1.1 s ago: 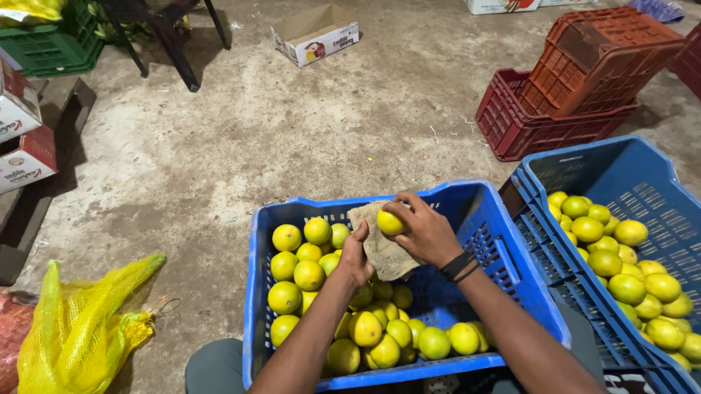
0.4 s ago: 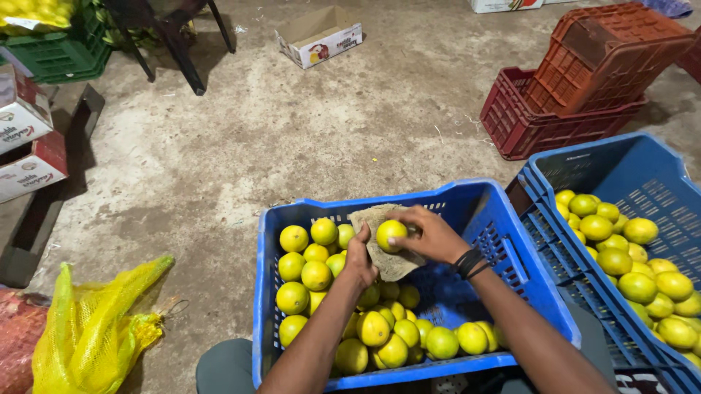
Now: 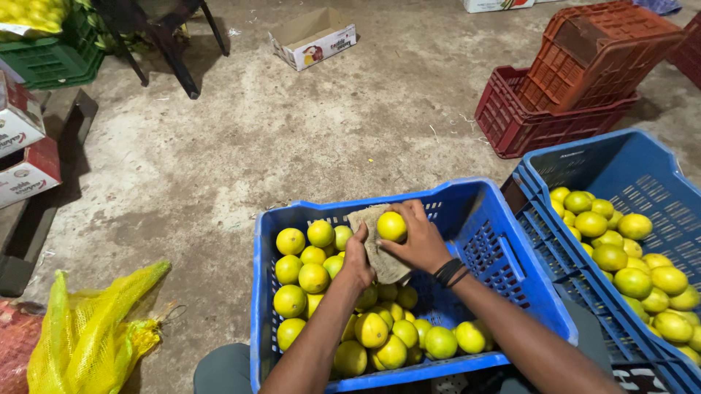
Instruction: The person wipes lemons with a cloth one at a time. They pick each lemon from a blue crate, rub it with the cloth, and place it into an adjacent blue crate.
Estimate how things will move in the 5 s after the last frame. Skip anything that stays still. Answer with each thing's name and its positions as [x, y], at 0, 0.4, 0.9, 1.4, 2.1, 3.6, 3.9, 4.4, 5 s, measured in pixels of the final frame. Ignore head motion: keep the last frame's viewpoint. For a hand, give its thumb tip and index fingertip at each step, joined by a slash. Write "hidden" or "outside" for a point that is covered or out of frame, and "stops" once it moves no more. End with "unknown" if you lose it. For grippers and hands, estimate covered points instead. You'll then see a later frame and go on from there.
beige burlap cloth: [380, 247] [382, 250] [385, 234] [375, 221] [380, 224] [388, 239] [387, 237] [389, 239] [391, 243]
yellow-green lemon: [391, 227] [386, 245] [486, 176] [569, 222] stops
yellow-green lemon: hidden hidden hidden hidden hidden [387, 224] [400, 208] [405, 205] [399, 217]
left hand: [363, 222]/[389, 223] [365, 222]/[393, 225] [354, 216]/[383, 213] [351, 205]/[367, 198] [357, 208]/[372, 201] [366, 213]/[390, 210] [366, 213]/[388, 211] [369, 215]/[395, 211] [369, 220]/[397, 217]
right hand: [381, 246]/[389, 212] [389, 262]/[385, 223] [474, 191]/[497, 162] [433, 225]/[431, 222] [375, 273]/[386, 249] [386, 242]/[383, 200] [394, 220]/[404, 190] [392, 221]/[402, 189] [397, 237]/[401, 203]

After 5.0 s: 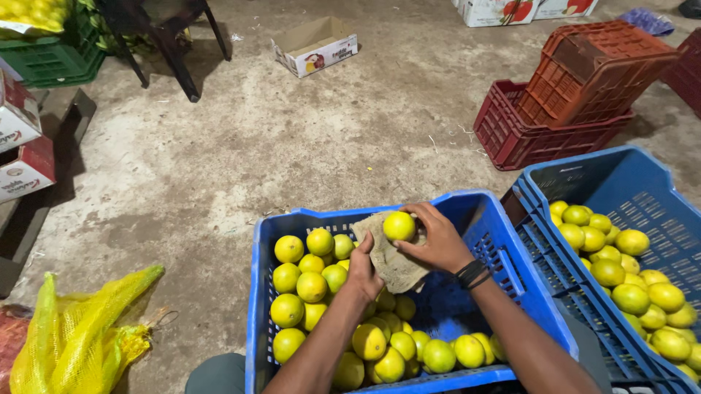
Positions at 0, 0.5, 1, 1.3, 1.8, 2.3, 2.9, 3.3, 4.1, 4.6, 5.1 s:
beige burlap cloth: [390, 254] [394, 258] [390, 260] [384, 256] [381, 253] [383, 247] [385, 238] [387, 241] [390, 246] [389, 250] [387, 245]
yellow-green lemon: [399, 228] [401, 232] [387, 242] [394, 227] [393, 228] [395, 223] [390, 242] stops
left hand: [368, 230]/[396, 227] [372, 234]/[397, 231] [364, 233]/[390, 231] [362, 233]/[388, 229] [361, 231]/[386, 226] [358, 226]/[384, 219] [357, 222]/[383, 218] [360, 223]/[389, 219] [363, 226]/[387, 222] stops
right hand: [397, 248]/[401, 213] [397, 246]/[398, 216] [389, 255]/[386, 224] [390, 248]/[392, 216] [388, 247]/[393, 213] [394, 241]/[395, 207] [391, 253]/[386, 219] [395, 260]/[387, 226] [394, 254]/[389, 221] [394, 253]/[388, 221] [397, 258]/[390, 230]

